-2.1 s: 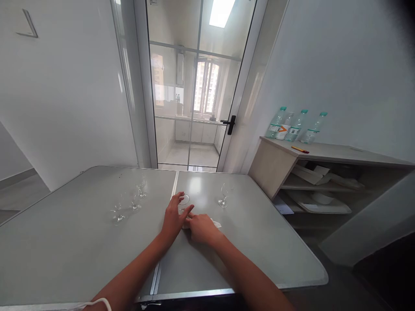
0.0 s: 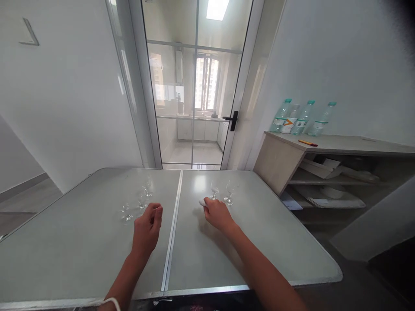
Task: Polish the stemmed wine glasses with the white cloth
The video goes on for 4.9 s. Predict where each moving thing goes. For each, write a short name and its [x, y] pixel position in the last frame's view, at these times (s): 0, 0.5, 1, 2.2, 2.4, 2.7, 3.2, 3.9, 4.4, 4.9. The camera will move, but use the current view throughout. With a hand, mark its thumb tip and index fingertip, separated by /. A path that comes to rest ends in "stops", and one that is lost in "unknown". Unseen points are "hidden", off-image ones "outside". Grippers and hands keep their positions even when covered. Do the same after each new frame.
white cloth: [205, 206] [198, 229] hidden [204, 215] [200, 226] [203, 198] [194, 213] [197, 218] [196, 213] [193, 220]
clear stemmed wine glass: [126, 211] [126, 211] [119, 211] [174, 201] [177, 199] [182, 207] [188, 215] [183, 226] [188, 217] [188, 222]
left hand: [160, 209]/[162, 212] [131, 208]/[100, 205] [128, 203]/[113, 198] [177, 205]/[175, 192] [178, 206]/[176, 192] [184, 214]/[183, 197] [189, 224]/[192, 208] [183, 214]/[181, 229] [190, 224]/[193, 208] unknown
right hand: [207, 208]/[207, 210] [196, 208]/[201, 217] unknown

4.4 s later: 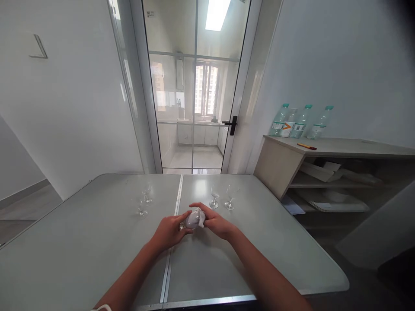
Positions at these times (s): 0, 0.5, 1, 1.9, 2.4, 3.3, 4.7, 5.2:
clear stemmed wine glass: [187, 223] [187, 228] [187, 233] [186, 229] [188, 220] [190, 218] [190, 222] [189, 226]
right hand: [201, 225]/[190, 207] [195, 237]/[184, 214] [203, 205]/[190, 213] [201, 213]/[192, 205] [198, 215]/[191, 208] [202, 204]/[192, 200] unknown

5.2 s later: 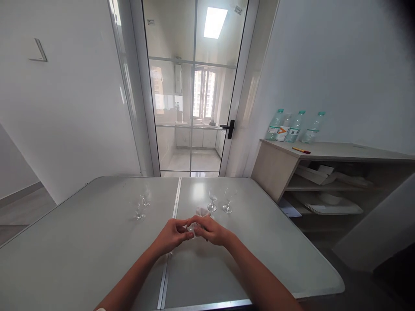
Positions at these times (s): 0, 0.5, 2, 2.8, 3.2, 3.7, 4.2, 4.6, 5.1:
white cloth: [200, 221] [196, 228] [205, 224] [193, 221] [192, 228] [191, 229] [192, 242] [188, 229] [194, 234]
clear stemmed wine glass: [188, 230] [190, 230] [191, 215] [191, 226] [183, 210] [189, 212] [183, 215] [178, 220] [178, 217]
left hand: [194, 234]/[196, 230] [193, 235]/[196, 223] [186, 222]/[181, 228] [188, 234]/[189, 238] [185, 216]/[180, 226] [185, 227]/[190, 221] [186, 217]/[182, 205] [182, 215]/[178, 206] [178, 219]/[173, 203]
right hand: [194, 227]/[186, 227] [194, 215]/[190, 217] [201, 206]/[195, 210] [192, 215]/[192, 221] [197, 210]/[193, 207] [187, 220]/[187, 213] [185, 223]/[181, 228] [184, 228]/[186, 229] [193, 213]/[192, 218]

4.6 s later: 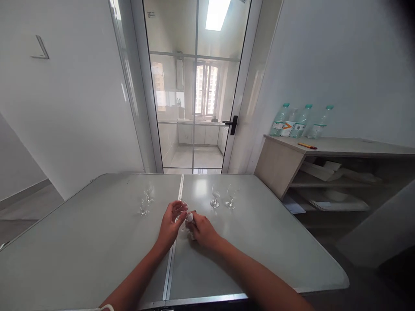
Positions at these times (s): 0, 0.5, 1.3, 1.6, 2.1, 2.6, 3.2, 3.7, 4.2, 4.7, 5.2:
white cloth: [191, 225] [198, 230] [203, 231] [207, 236] [207, 218] [193, 217] [194, 214] [194, 232] [194, 210] [198, 214] [186, 233]
clear stemmed wine glass: [181, 216] [181, 213] [196, 232] [194, 228] [183, 216] [190, 221] [187, 216] [187, 222] [178, 212] [172, 212] [178, 217]
left hand: [185, 212]/[181, 203] [182, 215]/[176, 199] [197, 238]/[199, 218] [196, 237]/[196, 216] [187, 219]/[183, 202] [190, 225]/[191, 206] [183, 214]/[182, 202] [190, 230]/[186, 210] [186, 217]/[177, 202] [178, 206]/[169, 202] [183, 210]/[176, 206]
right hand: [187, 224]/[189, 225] [196, 209]/[195, 214] [194, 219]/[193, 216] [194, 219]/[196, 217] [203, 202]/[203, 203] [199, 214]/[187, 214] [197, 220]/[200, 223] [195, 214]/[193, 216] [198, 213]/[194, 209] [201, 212]/[196, 209] [182, 228]/[182, 229]

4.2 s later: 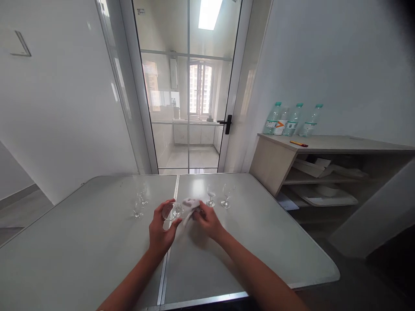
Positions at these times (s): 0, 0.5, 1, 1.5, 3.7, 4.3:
white cloth: [189, 211] [193, 215] [181, 235] [194, 237] [230, 244] [214, 246]
clear stemmed wine glass: [172, 213] [167, 214] [172, 219] [171, 215] [214, 212] [214, 212]
clear stemmed wine glass: [137, 208] [137, 208] [137, 208] [137, 208] [137, 208] [128, 210]
left hand: [180, 218]/[171, 204] [172, 208]/[163, 203] [178, 211]/[170, 208] [178, 211]/[165, 206] [173, 208]/[174, 218] [137, 208]/[120, 204]
right hand: [193, 214]/[189, 210] [197, 213]/[191, 210] [177, 230]/[178, 231] [197, 237]/[185, 231] [205, 230]/[205, 229] [202, 231]/[201, 232]

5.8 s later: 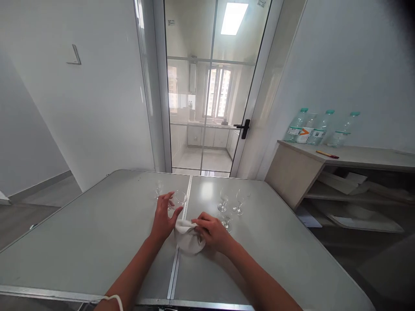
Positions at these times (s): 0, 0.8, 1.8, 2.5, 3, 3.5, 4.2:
white cloth: [189, 237] [208, 220] [202, 223] [207, 218] [199, 230] [197, 224] [195, 235]
clear stemmed wine glass: [177, 201] [187, 209] [194, 219] [201, 218] [188, 231] [189, 225] [188, 232]
left hand: [180, 206]/[175, 193] [190, 217]/[188, 200] [198, 227]/[197, 209] [198, 225]/[200, 209] [189, 227]/[195, 224] [186, 230]/[191, 218] [181, 235]/[190, 222]
right hand: [198, 229]/[191, 226] [212, 211]/[209, 205] [203, 229]/[198, 208] [205, 218]/[204, 200] [195, 245]/[187, 220] [196, 235]/[192, 208] [195, 237]/[189, 213]

